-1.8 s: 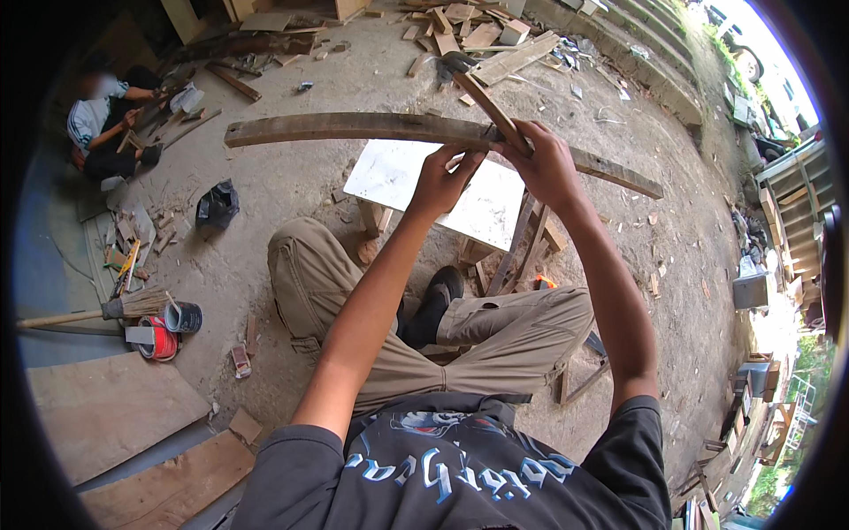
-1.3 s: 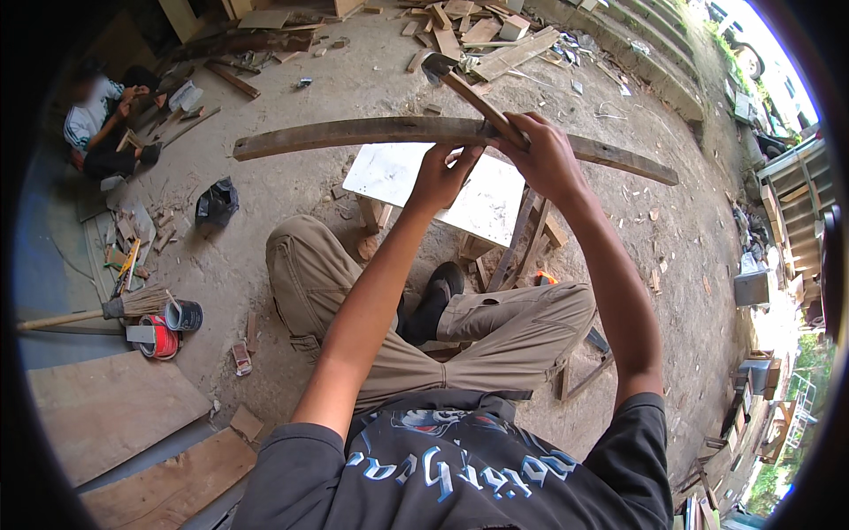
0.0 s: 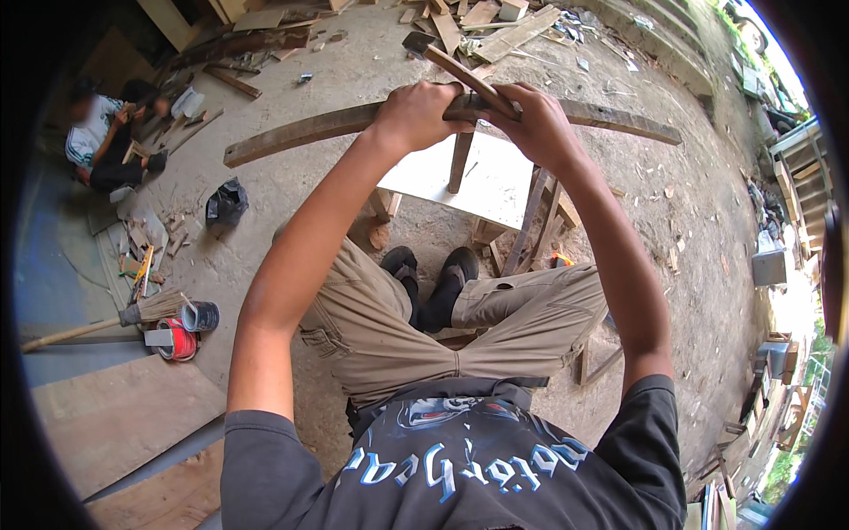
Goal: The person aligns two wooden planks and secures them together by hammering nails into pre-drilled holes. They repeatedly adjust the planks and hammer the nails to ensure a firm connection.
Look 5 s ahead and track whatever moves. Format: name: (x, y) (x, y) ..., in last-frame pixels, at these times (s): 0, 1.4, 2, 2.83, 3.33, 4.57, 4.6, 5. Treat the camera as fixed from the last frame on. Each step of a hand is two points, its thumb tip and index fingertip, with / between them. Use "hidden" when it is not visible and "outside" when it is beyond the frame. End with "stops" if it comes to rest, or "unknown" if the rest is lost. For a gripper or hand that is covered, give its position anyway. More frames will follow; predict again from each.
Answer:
long wooden plank: (464, 107) (384, 71) (375, 84) (365, 78) (379, 90) (450, 109) (455, 108) (479, 100)
short wooden plank: (460, 159) (443, 114) (502, 176) (480, 174) (484, 180) (461, 163) stops
claw hammer with wooden handle: (463, 77) (513, 150) stops
left hand: (468, 129)/(451, 104) (397, 86)/(398, 96) (336, 69)/(419, 87) (325, 70)/(398, 96) (362, 70)/(408, 104) (467, 132)/(433, 96) (467, 129)/(437, 94) (481, 116)/(460, 89)
right hand: (486, 113)/(493, 91) (433, 127)/(440, 99) (476, 144)/(470, 112) (448, 166)/(437, 101) (457, 174)/(441, 115) (442, 148)/(445, 125) (443, 145)/(446, 122) (453, 137)/(455, 124)

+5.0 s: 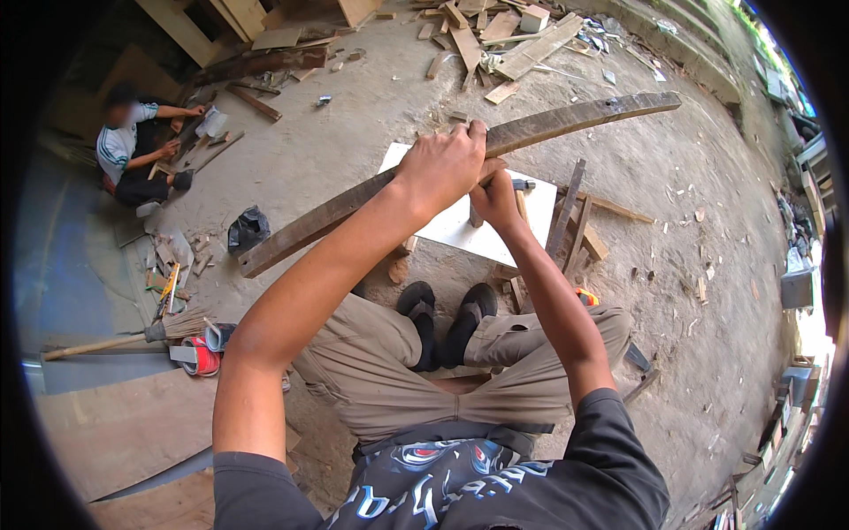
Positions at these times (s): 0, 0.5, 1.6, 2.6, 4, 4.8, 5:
long wooden plank: (486, 143) (487, 145) (501, 146) (478, 158) (480, 158) (487, 163) (487, 159)
claw hammer with wooden handle: (521, 205) (521, 205) (592, 150) (596, 136) (547, 154) (621, 87) (549, 126)
left hand: (488, 162)/(465, 131) (495, 166)/(463, 134) (498, 166)/(470, 147) (489, 177)/(454, 163) (488, 180)/(451, 169) (495, 185)/(463, 161) (492, 184)/(469, 155)
right hand: (463, 179)/(466, 164) (470, 187)/(478, 172) (540, 123)/(555, 136) (570, 134)/(562, 143) (589, 196)/(605, 213) (623, 147)/(624, 165) (556, 167)/(575, 174)

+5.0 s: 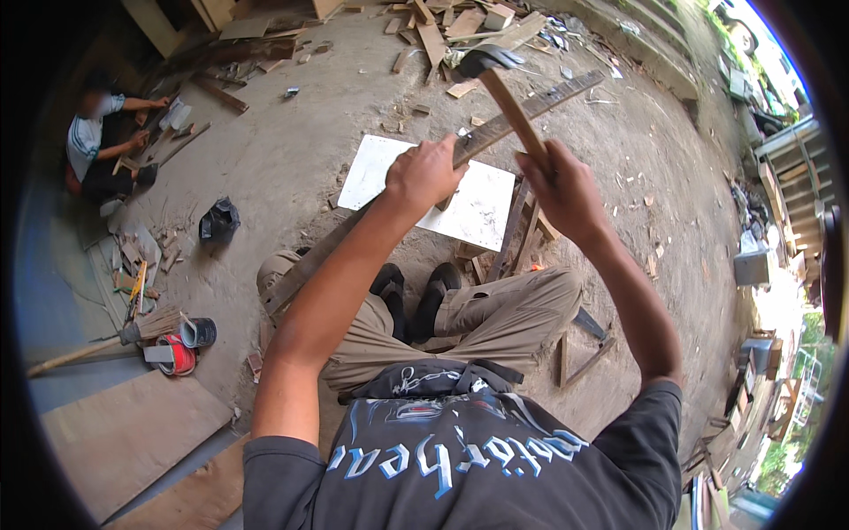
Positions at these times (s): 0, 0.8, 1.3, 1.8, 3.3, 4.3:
long wooden plank: (460, 150) (420, 141) (421, 140) (411, 131) (412, 124) (420, 112)
short wooden plank: (446, 200) (444, 179) (437, 175) (442, 182) (466, 205) (449, 159)
claw hammer with wooden handle: (520, 127) (492, 188) (488, 194) stops
left hand: (465, 171)/(444, 146) (430, 163)/(402, 139) (436, 159)/(406, 140) (404, 136)/(414, 148) (402, 128)/(412, 149) (438, 137)/(425, 116)
right hand: (522, 158)/(536, 164) (480, 204)/(492, 198) (417, 171)/(420, 145) (423, 180)/(436, 150) (440, 181)/(444, 159) (431, 156)/(436, 123)

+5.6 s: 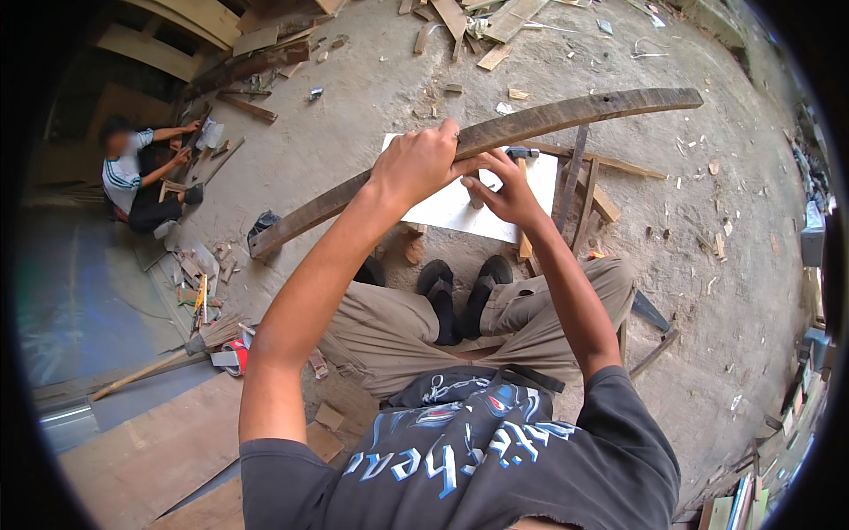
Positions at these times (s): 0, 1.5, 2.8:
claw hammer with wooden handle: (523, 179) (507, 75) (538, 152)
left hand: (484, 168)/(442, 144) (483, 171)/(456, 148) (440, 170)/(439, 167)
right hand: (470, 181)/(470, 156) (500, 128)/(517, 122) (562, 221)/(582, 226)

